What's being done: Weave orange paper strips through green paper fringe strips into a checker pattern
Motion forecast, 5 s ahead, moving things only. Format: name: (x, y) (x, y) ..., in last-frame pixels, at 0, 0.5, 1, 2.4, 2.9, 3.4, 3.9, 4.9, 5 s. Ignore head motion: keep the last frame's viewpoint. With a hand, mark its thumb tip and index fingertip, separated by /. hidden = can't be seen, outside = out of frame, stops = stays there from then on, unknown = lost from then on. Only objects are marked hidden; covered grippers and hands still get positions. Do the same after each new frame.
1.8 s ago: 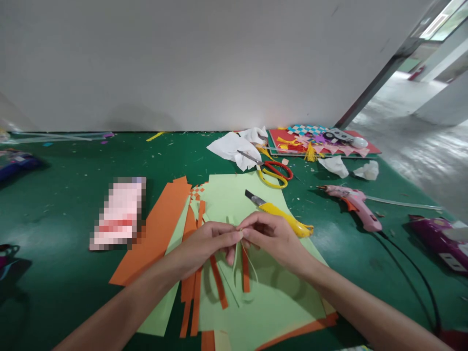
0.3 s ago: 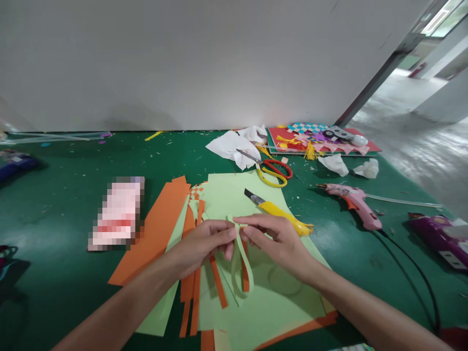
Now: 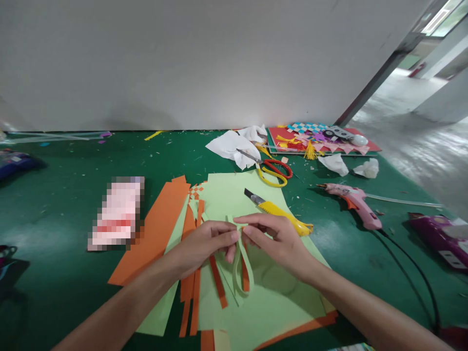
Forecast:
light green paper strip: (246, 263) (244, 266) (237, 265) (234, 271) (236, 276) (232, 271) (228, 267) (232, 274) (231, 274)
left hand: (242, 233)/(244, 245) (244, 234)/(245, 253) (250, 242)/(251, 267) (251, 248)/(234, 267) (249, 250)/(236, 267) (248, 245)/(243, 266) (250, 242)/(247, 260) (248, 252)/(238, 277) (247, 252)/(238, 280)
right hand: (244, 227)/(231, 224) (241, 229)/(243, 240) (244, 223)/(249, 232) (243, 224)/(247, 233) (239, 229)/(246, 241) stops

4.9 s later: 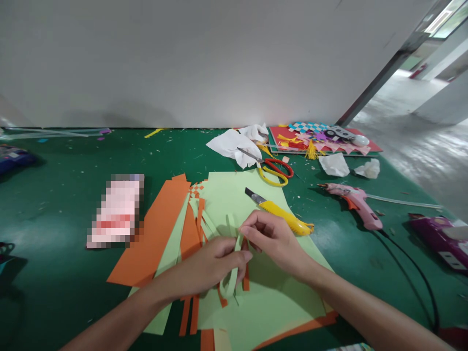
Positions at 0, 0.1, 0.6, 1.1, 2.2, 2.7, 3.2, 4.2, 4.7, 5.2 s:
light green paper strip: (233, 273) (232, 273) (229, 269) (236, 265) (229, 252) (223, 254) (227, 254) (227, 254) (230, 244) (241, 230)
left hand: (249, 252)/(238, 276) (248, 251)/(238, 279) (245, 249)/(233, 268) (246, 240)/(247, 267) (240, 223)/(237, 249) (237, 217)/(233, 244) (240, 223)/(239, 251) stops
right hand: (240, 228)/(246, 238) (241, 227)/(246, 237) (244, 224)/(248, 233) (240, 230)/(247, 240) (244, 227)/(237, 225) (244, 235)/(232, 216) (243, 227)/(240, 235) (245, 224)/(244, 231) (251, 216)/(251, 223) (258, 208)/(257, 216)

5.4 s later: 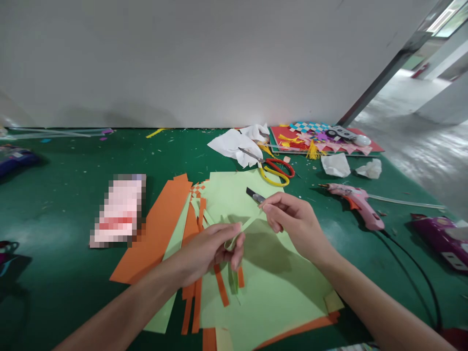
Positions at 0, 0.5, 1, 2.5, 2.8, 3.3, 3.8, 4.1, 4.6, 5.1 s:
light green paper strip: (246, 225) (249, 222) (254, 226) (253, 231) (254, 234) (254, 236) (254, 237) (255, 237) (254, 236) (254, 233)
left hand: (244, 223)/(239, 249) (243, 222)/(238, 248) (247, 231)/(246, 260) (248, 241)/(250, 269) (249, 248)/(253, 270) (249, 248)/(256, 270) (249, 249)/(243, 285) (252, 250)/(252, 282) (251, 248)/(262, 265) (238, 230)/(236, 265)
right hand: (263, 204)/(263, 212) (270, 199)/(269, 206) (274, 197)/(272, 203) (273, 198)/(275, 204) (273, 197)/(275, 205) (274, 198)/(275, 204) (272, 197)/(273, 204) (273, 198)/(275, 205) (273, 198)/(275, 205) (268, 199)/(270, 207)

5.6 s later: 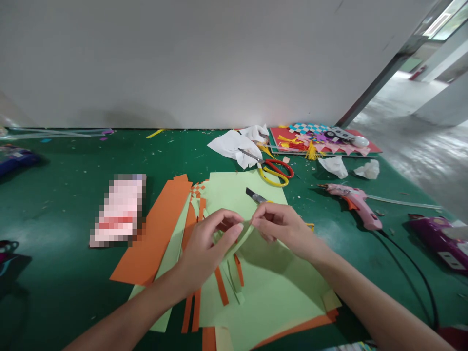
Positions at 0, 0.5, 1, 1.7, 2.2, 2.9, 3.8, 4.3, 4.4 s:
light green paper strip: (240, 243) (234, 253) (254, 249) (242, 261) (242, 262) (245, 255) (246, 250) stops
left hand: (241, 224)/(244, 227) (247, 227)/(252, 243) (235, 216)/(244, 228) (204, 192)/(212, 205) (194, 187)/(204, 200) (199, 189)/(208, 201) (181, 183)/(196, 194) (172, 183)/(175, 202) (171, 183)/(175, 202)
right hand: (251, 221)/(254, 228) (250, 223)/(244, 222) (257, 219)/(262, 228) (232, 255)/(222, 240) (230, 250)/(224, 236) (229, 265)/(222, 251) (244, 235)/(234, 231) (208, 209)/(204, 203) (203, 205)/(199, 203)

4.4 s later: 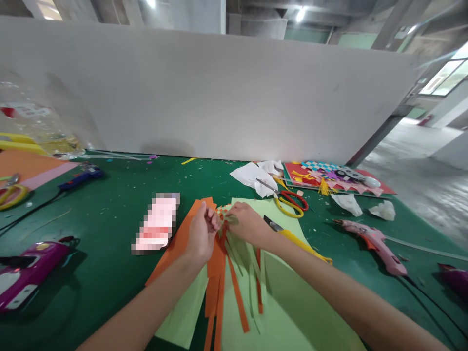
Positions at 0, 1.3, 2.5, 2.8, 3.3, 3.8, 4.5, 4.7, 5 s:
orange paper strip: (217, 273) (260, 196) (243, 243) (248, 242) (248, 243) (249, 244) (247, 236) stops
left hand: (208, 202)/(210, 218) (247, 219)/(249, 238) (241, 211)/(247, 232) (241, 214)/(250, 228) (245, 215)/(256, 226) (247, 218)/(258, 228) (245, 215)/(259, 235) (243, 214)/(252, 229) (240, 213)/(250, 229)
right hand: (228, 225)/(224, 222) (288, 171)/(292, 165) (244, 233)/(237, 227) (244, 217)/(247, 221) (242, 218)/(243, 226) (242, 218)/(244, 227) (243, 216)/(242, 225) (244, 213)/(245, 224) (245, 211)/(248, 225)

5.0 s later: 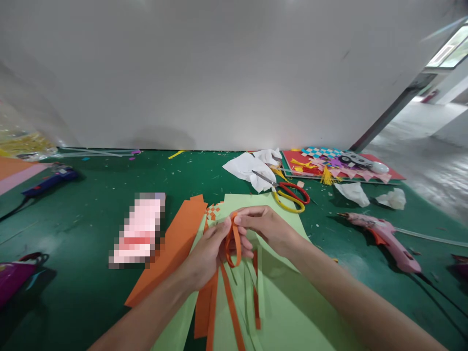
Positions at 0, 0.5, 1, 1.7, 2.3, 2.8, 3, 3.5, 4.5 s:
right hand: (235, 217)/(241, 233) (235, 218)/(239, 231) (236, 217)/(235, 221) (241, 215)/(239, 221) (240, 215)/(231, 217) (239, 218)/(234, 223) (238, 220)/(236, 226) stops

